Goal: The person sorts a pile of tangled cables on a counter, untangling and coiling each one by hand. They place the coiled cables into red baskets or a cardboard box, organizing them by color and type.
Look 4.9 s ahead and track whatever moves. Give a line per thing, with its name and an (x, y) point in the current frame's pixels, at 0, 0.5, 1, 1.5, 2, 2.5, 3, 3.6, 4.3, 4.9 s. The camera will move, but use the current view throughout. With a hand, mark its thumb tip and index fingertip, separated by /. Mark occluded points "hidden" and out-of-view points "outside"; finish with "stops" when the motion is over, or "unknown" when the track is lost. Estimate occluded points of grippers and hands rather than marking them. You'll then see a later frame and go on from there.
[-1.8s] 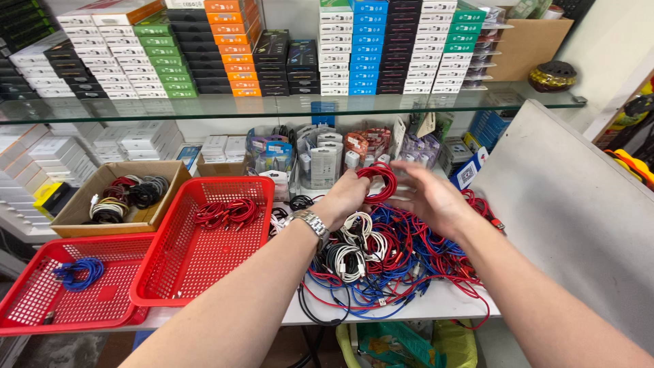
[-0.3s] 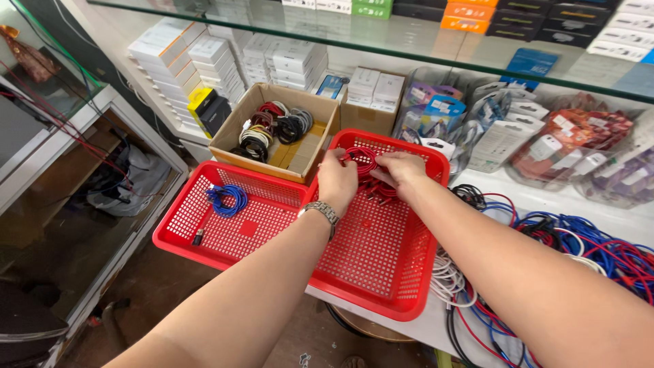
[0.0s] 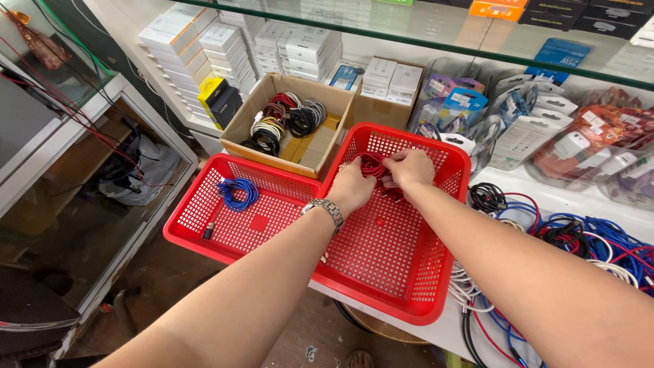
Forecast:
red coiled cable: (372, 167) (374, 174) (376, 183) stops
black USB cable: hidden hidden hidden hidden (644, 273) outside outside outside outside outside
white cable: (610, 346) (610, 346) (610, 346) (630, 357) (584, 267) (644, 334) stops
left hand: (369, 177)/(357, 158) (411, 167)/(389, 144) (560, 226)/(549, 210) (570, 288)/(571, 277) (556, 245)/(533, 237) outside outside outside outside outside
right hand: (386, 162)/(388, 161) (419, 160)/(421, 153) (611, 237)/(610, 224) (618, 329)/(629, 318) outside outside outside outside outside outside

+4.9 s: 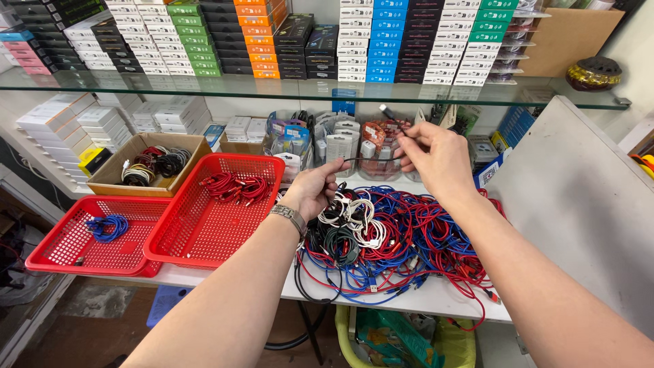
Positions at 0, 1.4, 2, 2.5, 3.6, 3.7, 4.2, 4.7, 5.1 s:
black USB cable: (374, 159) (369, 174) (360, 131) (331, 160) (347, 182) (349, 177) (342, 174) (354, 172) (362, 166)
left hand: (341, 160)/(349, 166) (330, 136)/(342, 137) (302, 114)/(314, 107) (322, 130)/(331, 135) (349, 176)/(353, 193) (353, 167)/(359, 186) (333, 136)/(346, 137) (355, 147)/(367, 150) (355, 141)/(366, 158)
right hand: (403, 140)/(402, 143) (391, 115)/(391, 117) (406, 146)/(402, 148) (362, 183)/(354, 184) (377, 164)/(373, 180) (388, 154)/(382, 167) (352, 180)/(354, 179) (353, 166)/(359, 158) (363, 164)/(363, 160)

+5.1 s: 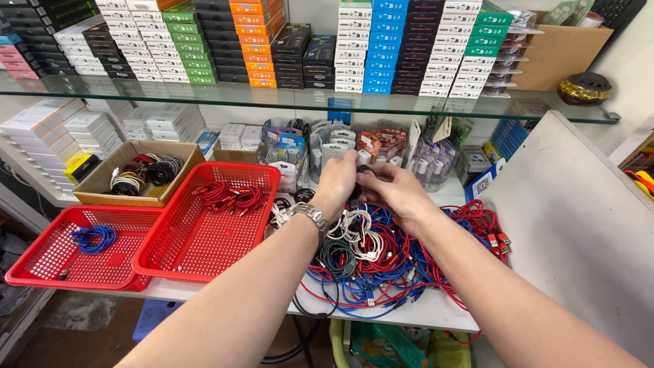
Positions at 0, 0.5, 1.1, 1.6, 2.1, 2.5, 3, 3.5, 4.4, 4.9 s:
black USB cable: (361, 179) (368, 175) (368, 181) (381, 181) (384, 188) (377, 182) (371, 170) (369, 171) (190, 152) (174, 152)
left hand: (354, 154)/(365, 170) (341, 142)/(365, 172) (345, 155)/(355, 160) (382, 185)/(386, 168) (392, 190)/(384, 167) (374, 181)/(357, 175) (362, 166)/(353, 161) (350, 161)/(350, 155) (178, 157)/(182, 156) (171, 163)/(181, 163)
right hand: (362, 177)/(362, 173) (364, 172)/(370, 173) (367, 174)/(373, 174) (396, 171)/(386, 171) (394, 180)/(386, 173) (392, 176)/(383, 169) (396, 154)/(386, 152) (380, 166)/(366, 158) (203, 151)/(203, 147) (179, 153)/(187, 145)

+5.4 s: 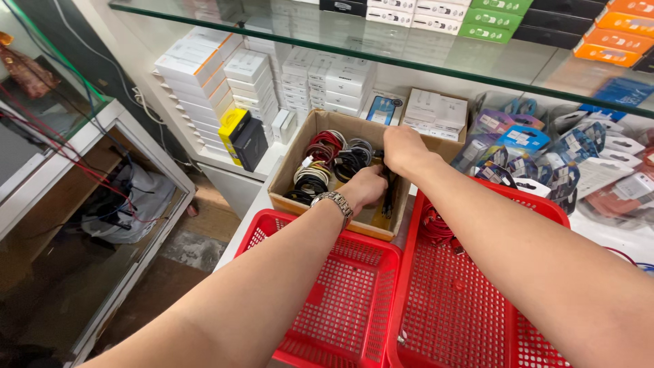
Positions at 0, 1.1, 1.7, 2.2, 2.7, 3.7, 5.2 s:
left hand: (385, 184)/(386, 170) (471, 161)/(460, 167) outside outside outside outside outside
right hand: (394, 155)/(393, 150) (480, 167)/(473, 161) outside outside outside outside outside

